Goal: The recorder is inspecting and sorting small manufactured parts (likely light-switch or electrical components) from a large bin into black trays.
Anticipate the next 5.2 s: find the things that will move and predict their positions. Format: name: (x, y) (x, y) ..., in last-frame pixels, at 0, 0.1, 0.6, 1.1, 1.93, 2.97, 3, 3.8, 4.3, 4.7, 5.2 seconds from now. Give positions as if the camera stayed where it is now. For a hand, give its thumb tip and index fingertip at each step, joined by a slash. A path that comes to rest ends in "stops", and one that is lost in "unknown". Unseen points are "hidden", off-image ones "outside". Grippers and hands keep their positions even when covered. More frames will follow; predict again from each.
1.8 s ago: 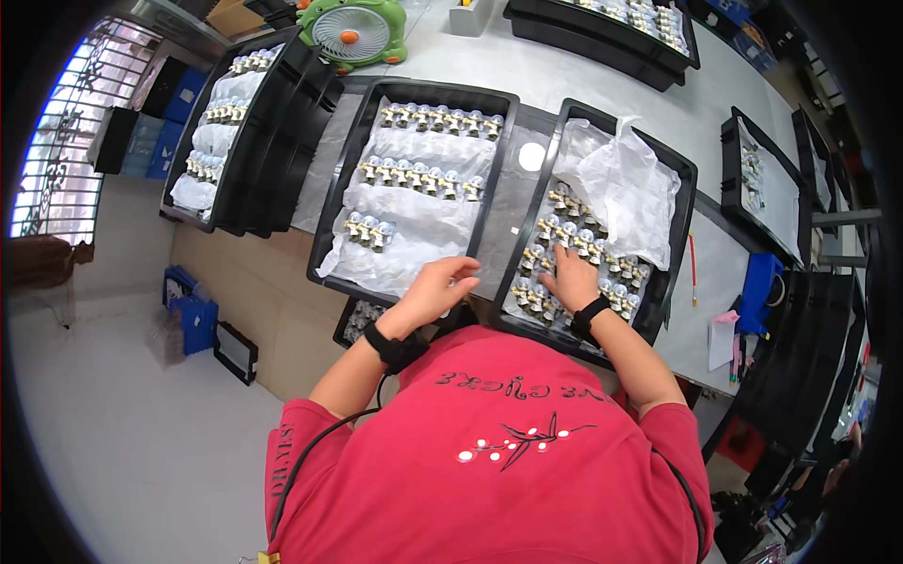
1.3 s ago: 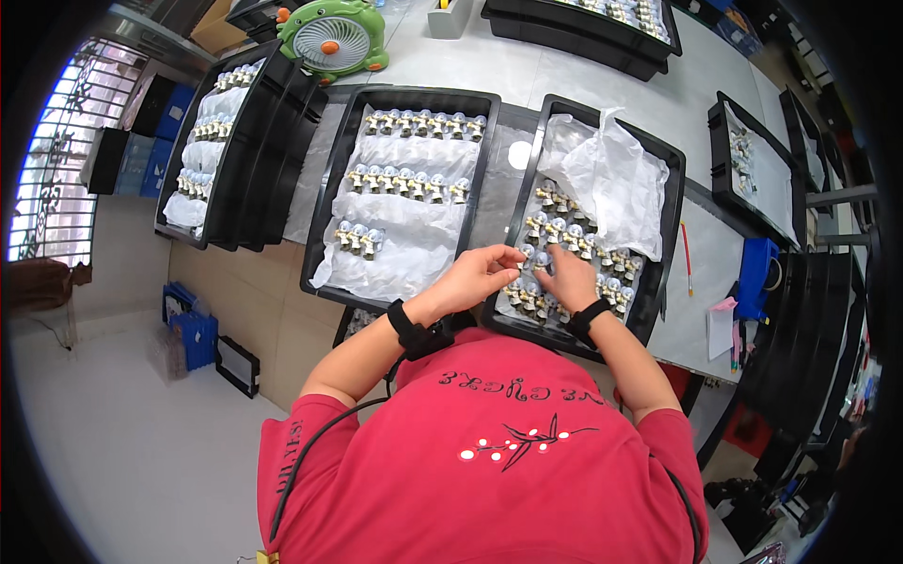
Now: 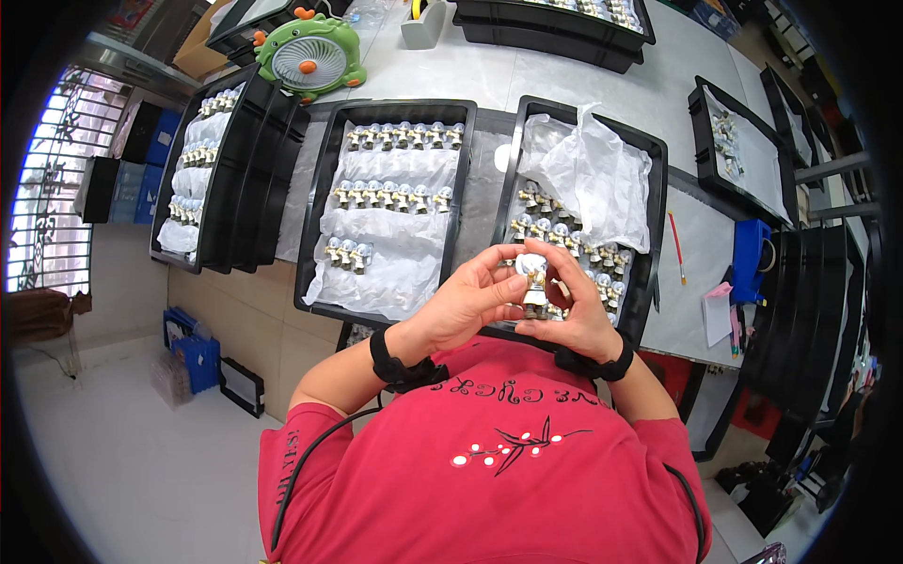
small white-haired figurine: (533, 283) (531, 283) (526, 284) (511, 283) (379, 257) stops
small white-haired figurine: (522, 263) (522, 263) (522, 263) (522, 263) (522, 263) (514, 261) (515, 261) (528, 283) (521, 290) (516, 290) (511, 288)
left hand: (520, 277)/(529, 251) (513, 272)/(526, 252) (512, 275)/(519, 246) (496, 258)/(535, 264) (387, 259)/(376, 244) (448, 273)/(450, 253) (455, 276)/(460, 257) (523, 292)/(532, 257) (507, 274)/(517, 262) (510, 286)/(518, 262) (500, 268)/(533, 262)
right hand: (519, 331)/(528, 244) (519, 331)/(528, 247) (515, 325)/(538, 251) (499, 326)/(531, 248) (522, 296)/(531, 261) (524, 264)/(516, 248) (527, 264)/(517, 248) (533, 326)/(538, 254) (520, 336)/(527, 262) (516, 331)/(532, 258) (496, 323)/(534, 247)

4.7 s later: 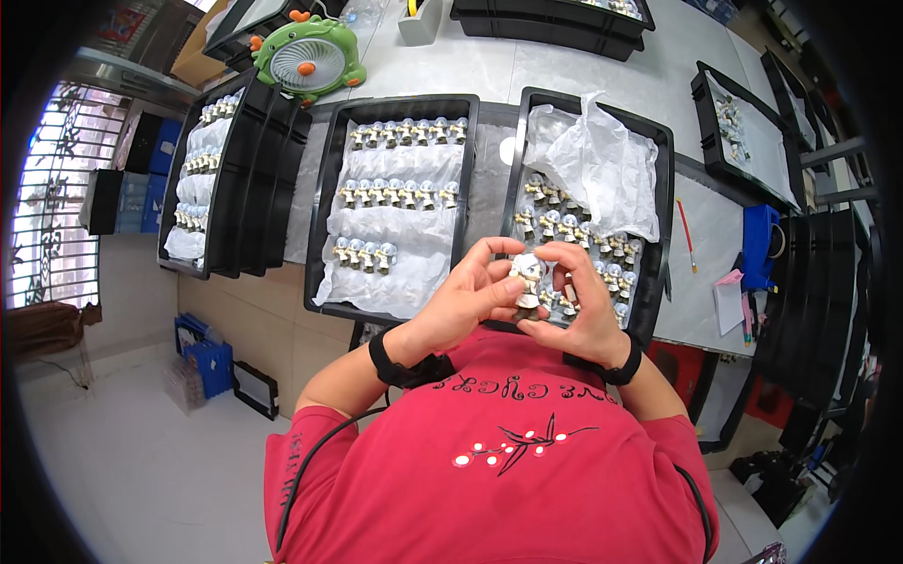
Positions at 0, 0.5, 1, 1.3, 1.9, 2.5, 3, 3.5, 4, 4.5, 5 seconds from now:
small white-haired figurine: (526, 283) (521, 282) (506, 277) (401, 248) (405, 258) stops
small white-haired figurine: hidden hidden hidden hidden (561, 267) (541, 267) (541, 276) (536, 277) (526, 279) (508, 279) (421, 259)
left hand: (520, 280)/(527, 255) (509, 262)/(542, 255) (499, 269)/(527, 248) (408, 251)/(400, 236) (408, 261)/(403, 248) (502, 264)/(508, 244) (529, 264)/(538, 240) (524, 272)/(528, 245) (509, 254)/(547, 259) (499, 270)/(519, 247) (422, 262)/(417, 248)
right hand: (527, 325)/(541, 251) (507, 318)/(542, 239) (512, 315)/(525, 256) (525, 302)/(533, 269) (572, 270)/(579, 250) (536, 286)/(539, 248) (529, 331)/(534, 244) (526, 319)/(539, 245) (509, 324)/(540, 247) (508, 329)/(525, 275) (537, 286)/(548, 255)

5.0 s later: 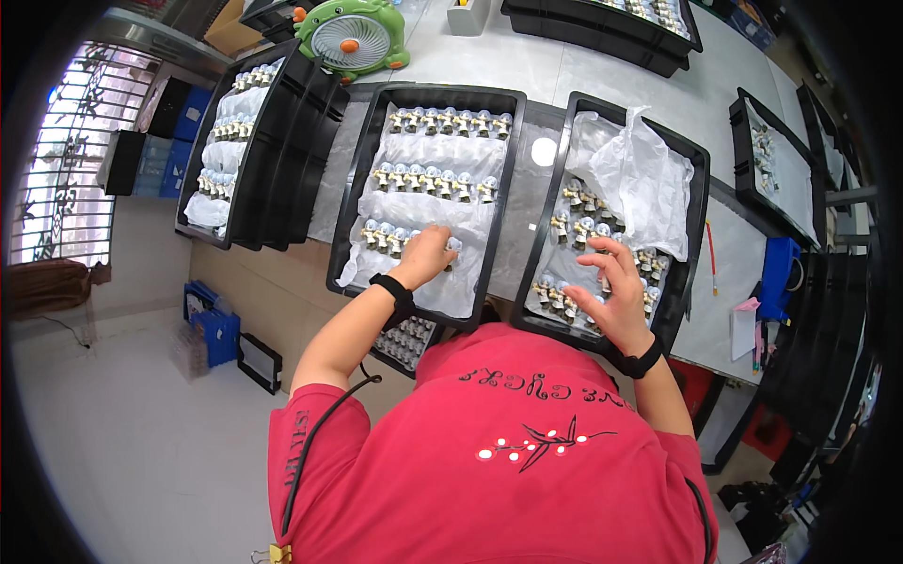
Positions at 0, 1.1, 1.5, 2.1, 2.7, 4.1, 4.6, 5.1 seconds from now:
small white-haired figurine: hidden (583, 277) (582, 277) (583, 287) (583, 282) (459, 204) (477, 253) (473, 254)
left hand: (452, 254)/(447, 239) (561, 264)/(568, 246) (574, 260)/(586, 247) (565, 271)/(578, 251) (579, 285)/(576, 246) (464, 207)/(458, 178) (477, 259)/(472, 242) (473, 266)/(467, 246)
right hand: (570, 292)/(585, 263) (577, 294)/(588, 258) (564, 327)/(581, 246) (564, 334)/(581, 251) (564, 325)/(586, 251) (570, 304)/(598, 248) (575, 297)/(588, 254) (581, 293)/(584, 271)

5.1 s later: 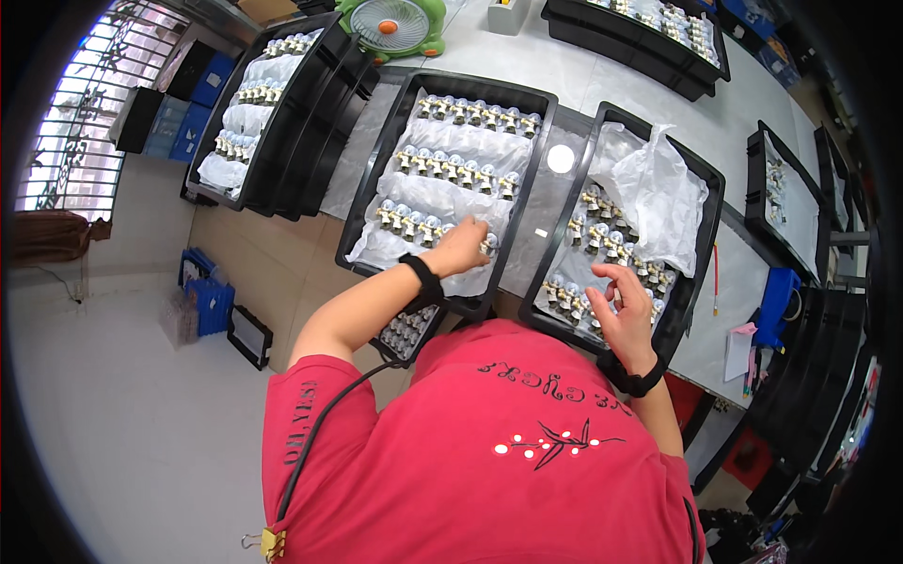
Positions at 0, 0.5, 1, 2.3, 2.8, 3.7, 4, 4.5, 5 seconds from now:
small white-haired figurine: hidden hidden hidden (656, 311) (654, 306) (648, 314) (643, 320) (640, 318) (611, 304)
white tissue paper liner: (395, 255) (436, 267) (418, 263) (429, 265) stops
left hand: (484, 258)/(480, 237) (419, 274)/(415, 271) (383, 270)/(375, 264) (642, 286)/(645, 271) (639, 288)/(638, 269) (625, 303)/(629, 277) (622, 292)/(641, 286) (619, 290)/(640, 287) (600, 297)/(611, 275)
right hand: (593, 293)/(598, 272) (481, 302)/(470, 302) (460, 292)/(453, 290) (613, 349)/(651, 270) (618, 346)/(646, 273) (613, 347)/(650, 284) (605, 352)/(653, 286) (602, 353)/(648, 286) (595, 345)/(627, 283)

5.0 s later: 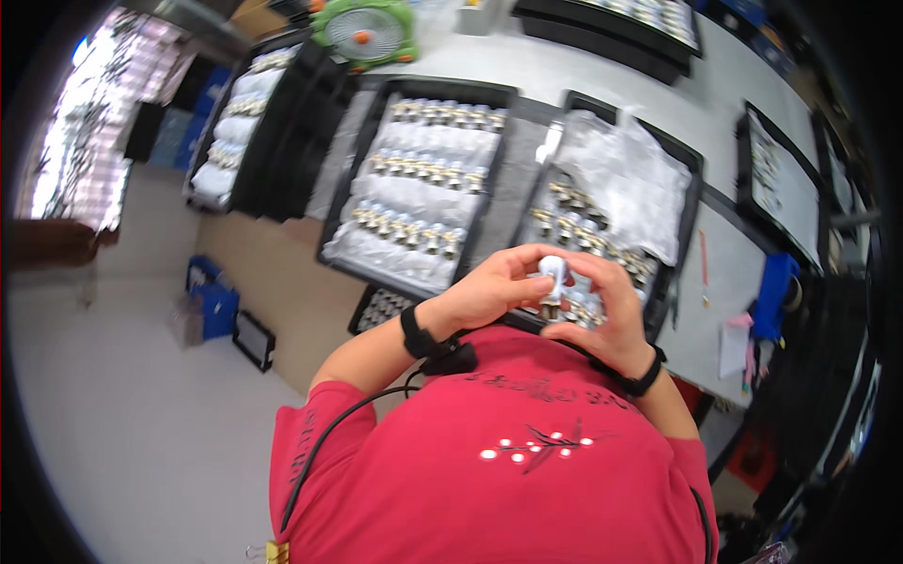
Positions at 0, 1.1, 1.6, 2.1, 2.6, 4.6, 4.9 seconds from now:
small white-haired figurine: (552, 285) (344, 239) stops
left hand: (550, 280)/(567, 259) (352, 234)/(354, 231) (410, 265)/(418, 252) (415, 250)/(413, 248) (414, 250)/(408, 245) (387, 238)/(385, 237) (384, 274)/(378, 271)
right hand: (547, 332)/(574, 264) (577, 286)/(581, 270) (559, 289)/(562, 273) (477, 281)/(480, 266) (452, 267)/(455, 265) (448, 289)/(450, 288) (451, 289)/(458, 289)

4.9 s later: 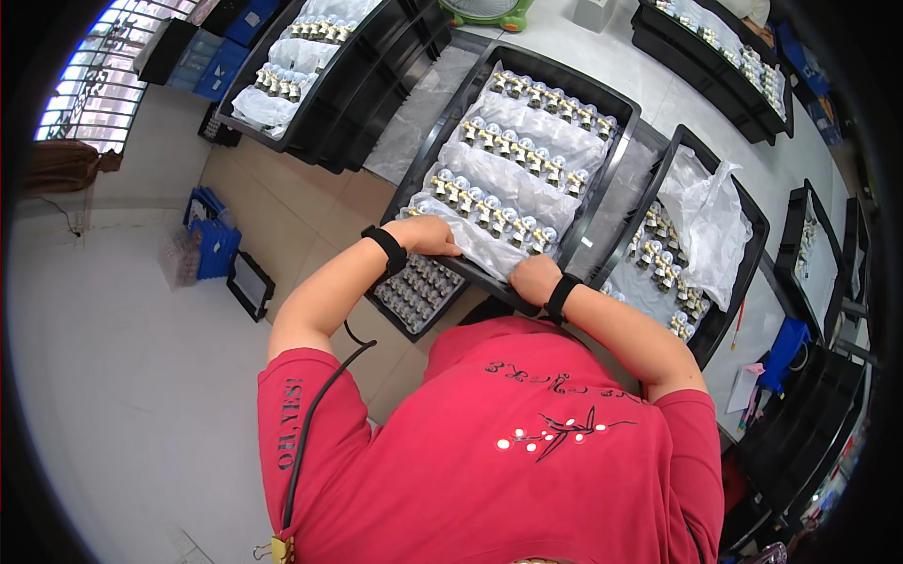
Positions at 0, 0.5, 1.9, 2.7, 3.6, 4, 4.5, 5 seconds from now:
small white-haired figurine: hidden hidden (671, 282) (666, 294) (666, 296) (650, 296) (427, 214) (424, 217)
white tissue paper liner: (474, 247) (475, 248) (497, 248) stops
left hand: (452, 255)/(442, 249) (458, 251)/(452, 249) (538, 242)/(545, 226) (657, 303)/(664, 266) (656, 285)/(662, 272) (648, 274)/(662, 283) (435, 218)/(429, 199) (429, 220)/(434, 205)
right hand: (519, 284)/(523, 284) (518, 284)/(523, 285) (668, 289)/(676, 279) (648, 328)/(678, 274) (642, 327)/(700, 271) (622, 330)/(685, 264) (623, 308)/(650, 264) (631, 300)/(645, 272)

